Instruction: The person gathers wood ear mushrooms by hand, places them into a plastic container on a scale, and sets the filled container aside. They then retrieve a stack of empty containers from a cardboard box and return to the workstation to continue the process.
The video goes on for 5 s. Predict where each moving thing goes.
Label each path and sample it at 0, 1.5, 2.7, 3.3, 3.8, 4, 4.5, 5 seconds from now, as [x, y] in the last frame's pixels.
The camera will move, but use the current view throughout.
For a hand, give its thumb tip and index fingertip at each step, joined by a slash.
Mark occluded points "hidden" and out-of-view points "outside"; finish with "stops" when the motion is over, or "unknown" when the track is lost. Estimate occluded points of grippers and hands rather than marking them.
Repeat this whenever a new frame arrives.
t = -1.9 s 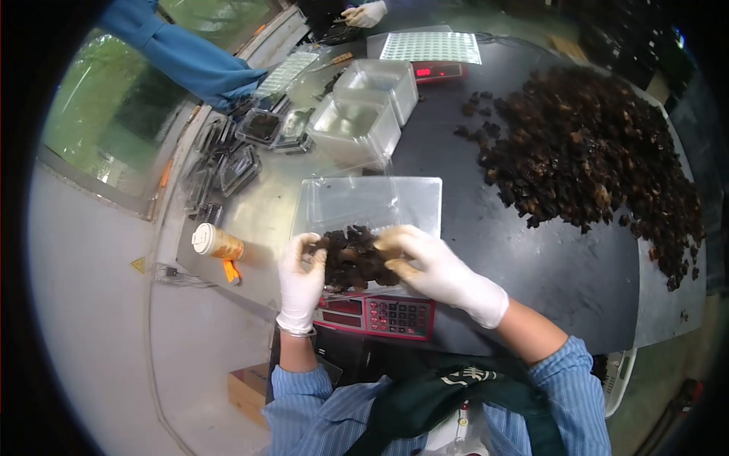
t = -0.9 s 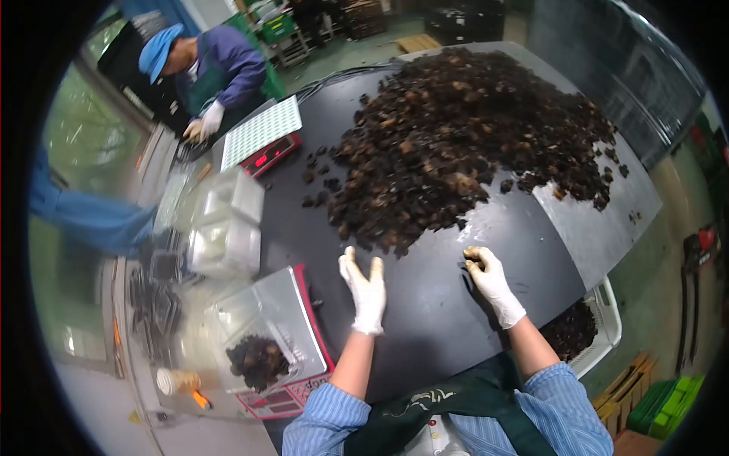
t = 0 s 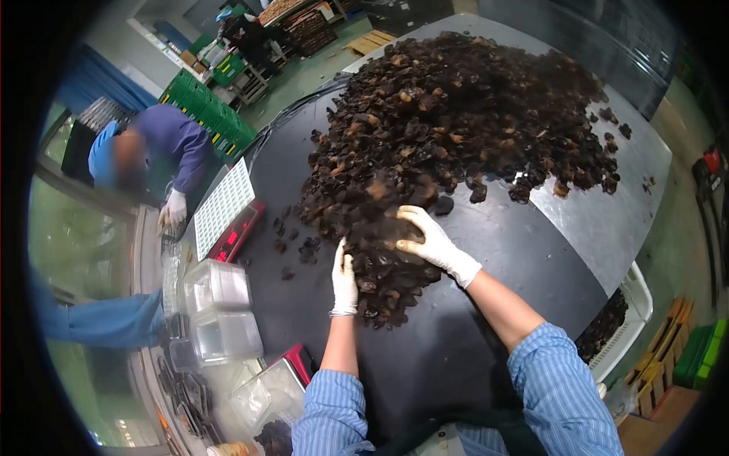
handful of wood ear mushrooms: [385, 256] [418, 376] [427, 394] [431, 396] [450, 384] [451, 401] [554, 388] hidden
handful of wood ear mushrooms: hidden hidden hidden hidden [380, 441] [380, 441] [380, 441] [390, 429]
handful of wood ear mushrooms: hidden hidden hidden hidden hidden hidden [459, 389] [440, 408]
left hand: [343, 254]/[343, 239] [426, 410]/[416, 393] [407, 420]/[399, 407] [435, 419]/[402, 399] [426, 425]/[385, 407] [442, 426]/[403, 401] [410, 430]/[365, 405] [431, 420]/[398, 387]
right hand: [397, 247]/[395, 215] [443, 418]/[430, 407] [463, 408]/[454, 388] [451, 411]/[444, 390] [458, 387]/[455, 368] [460, 402]/[455, 384] [550, 397]/[546, 369] [451, 433]/[430, 410]

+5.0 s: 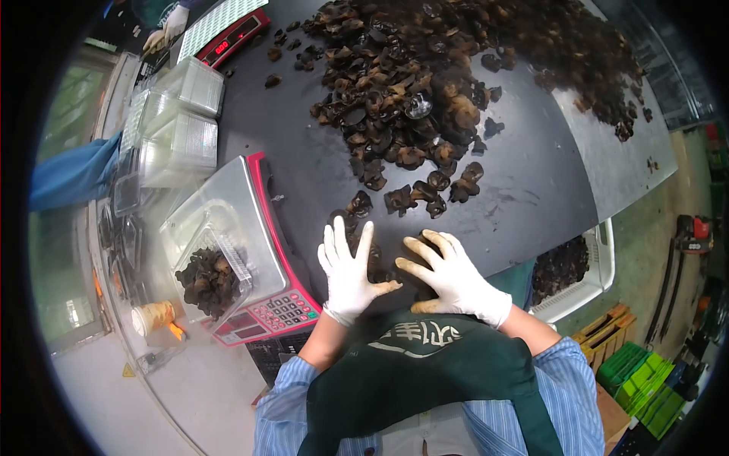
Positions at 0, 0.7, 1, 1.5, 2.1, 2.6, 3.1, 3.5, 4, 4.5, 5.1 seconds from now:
clear plastic clamshell container: [208, 267] [208, 267] [208, 267] [208, 262] [205, 257] [221, 258] stops
handful of wood ear mushrooms: [367, 253] [305, 236] [120, 346] hidden hidden hidden hidden hidden hidden hidden hidden
handful of wood ear mushrooms: [419, 260] [402, 254] [403, 204] [199, 269] hidden hidden hidden hidden hidden hidden hidden
wood ear mushroom piece: hidden hidden hidden hidden hidden [242, 250] [245, 184] hidden hidden hidden hidden
wood ear mushroom piece: hidden hidden hidden hidden hidden hidden hidden hidden [226, 276] [362, 149] [395, 144]
left hand: [395, 284]/[369, 225] [351, 239]/[352, 224] [226, 298]/[214, 284] [227, 310]/[167, 272] [146, 343]/[152, 309] [242, 299]/[195, 259] [250, 303]/[201, 261] [165, 332]/[154, 315] [164, 349]/[159, 330] [171, 344]/[163, 329] [177, 340]/[166, 330]
right hand: [419, 304]/[404, 262] [408, 264]/[399, 249] [397, 206]/[401, 184] [211, 294]/[180, 261] [244, 221]/[227, 202] [251, 264]/[233, 248] [256, 198]/[239, 184] [254, 239]/[237, 231] [234, 287]/[214, 272] [346, 160]/[342, 140] [391, 147]/[383, 133]

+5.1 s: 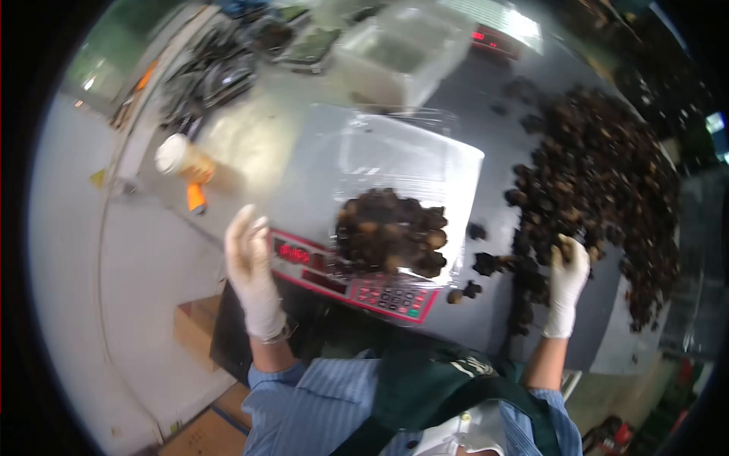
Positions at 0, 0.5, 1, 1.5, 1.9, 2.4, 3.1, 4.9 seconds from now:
clear plastic clamshell container: [393, 211] [393, 211] [393, 211] [388, 227] [389, 230] [411, 292] [248, 30] hidden
left hand: [258, 236]/[245, 209] [324, 258]/[308, 224] [319, 254]/[305, 222] [301, 259]/[323, 252] [335, 270]/[329, 251] [347, 267]/[366, 244] [240, 100]/[237, 92] [494, 388]/[498, 395]
right hand: [558, 249]/[565, 239] [466, 293]/[463, 283] [446, 233]/[452, 199] [458, 263]/[459, 221] [450, 272]/[451, 250] [480, 258]/[489, 268] [474, 288]/[477, 265] [486, 376]/[485, 376]

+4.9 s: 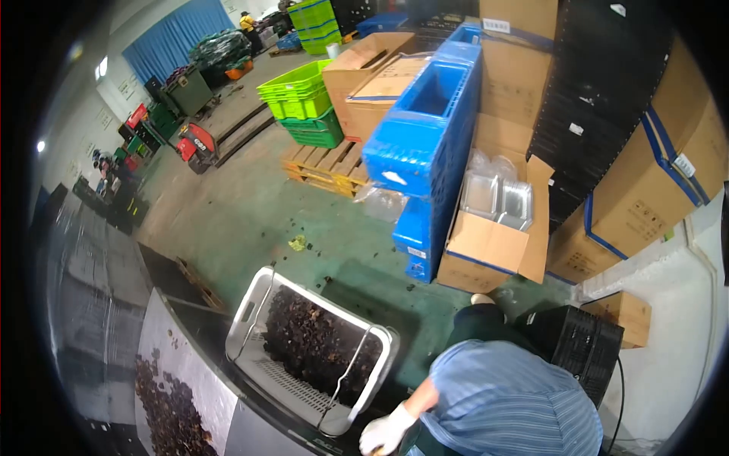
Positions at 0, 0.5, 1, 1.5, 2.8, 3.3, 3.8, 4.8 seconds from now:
tall stack of empty clear containers: [497, 199] [497, 199] [492, 214] [491, 230] [506, 250] hidden hidden hidden
left hand: outside/[363, 454] [491, 268]/[486, 249] [496, 246]/[482, 246] [494, 231]/[486, 231] [517, 307]/[471, 267] unknown
right hand: outside/[375, 451] [514, 181]/[515, 176] [501, 187]/[496, 196] [484, 213]/[483, 220] [470, 199]/[439, 198] outside unknown

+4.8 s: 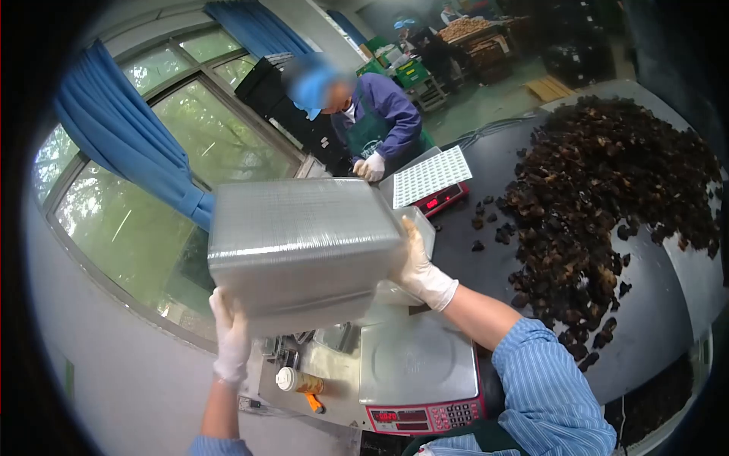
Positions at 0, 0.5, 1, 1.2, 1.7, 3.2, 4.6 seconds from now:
tall stack of empty clear containers: [308, 251] [343, 224] [352, 221] [349, 222] [346, 226] [352, 234] [338, 241]
left hand: [234, 297]/[224, 281] [315, 216]/[308, 196] [348, 194]/[346, 180] [324, 189]/[322, 181] [308, 270]/[321, 264] [358, 291]/[354, 283] [357, 295]/[356, 286]
right hand: [405, 214]/[375, 220] [414, 196]/[395, 201] [399, 213]/[404, 203] [395, 220]/[399, 204] [393, 247]/[406, 226] [393, 261]/[407, 236] unknown

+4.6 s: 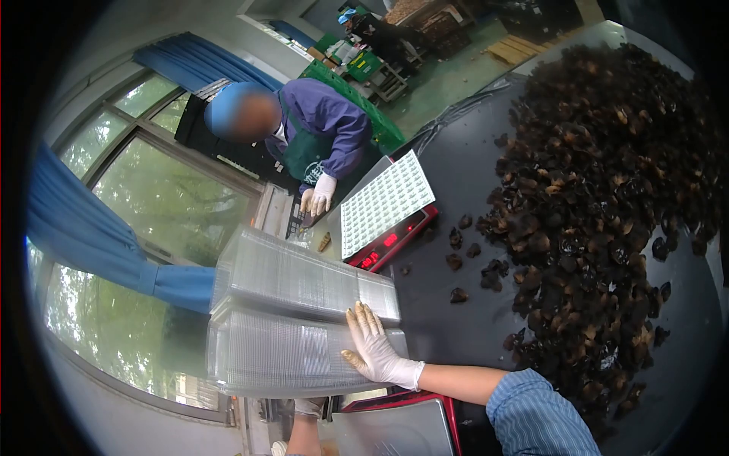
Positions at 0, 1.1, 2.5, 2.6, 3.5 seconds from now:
left hand: [321, 373]/[320, 359] [317, 372]/[318, 357] [239, 268]/[226, 240] stops

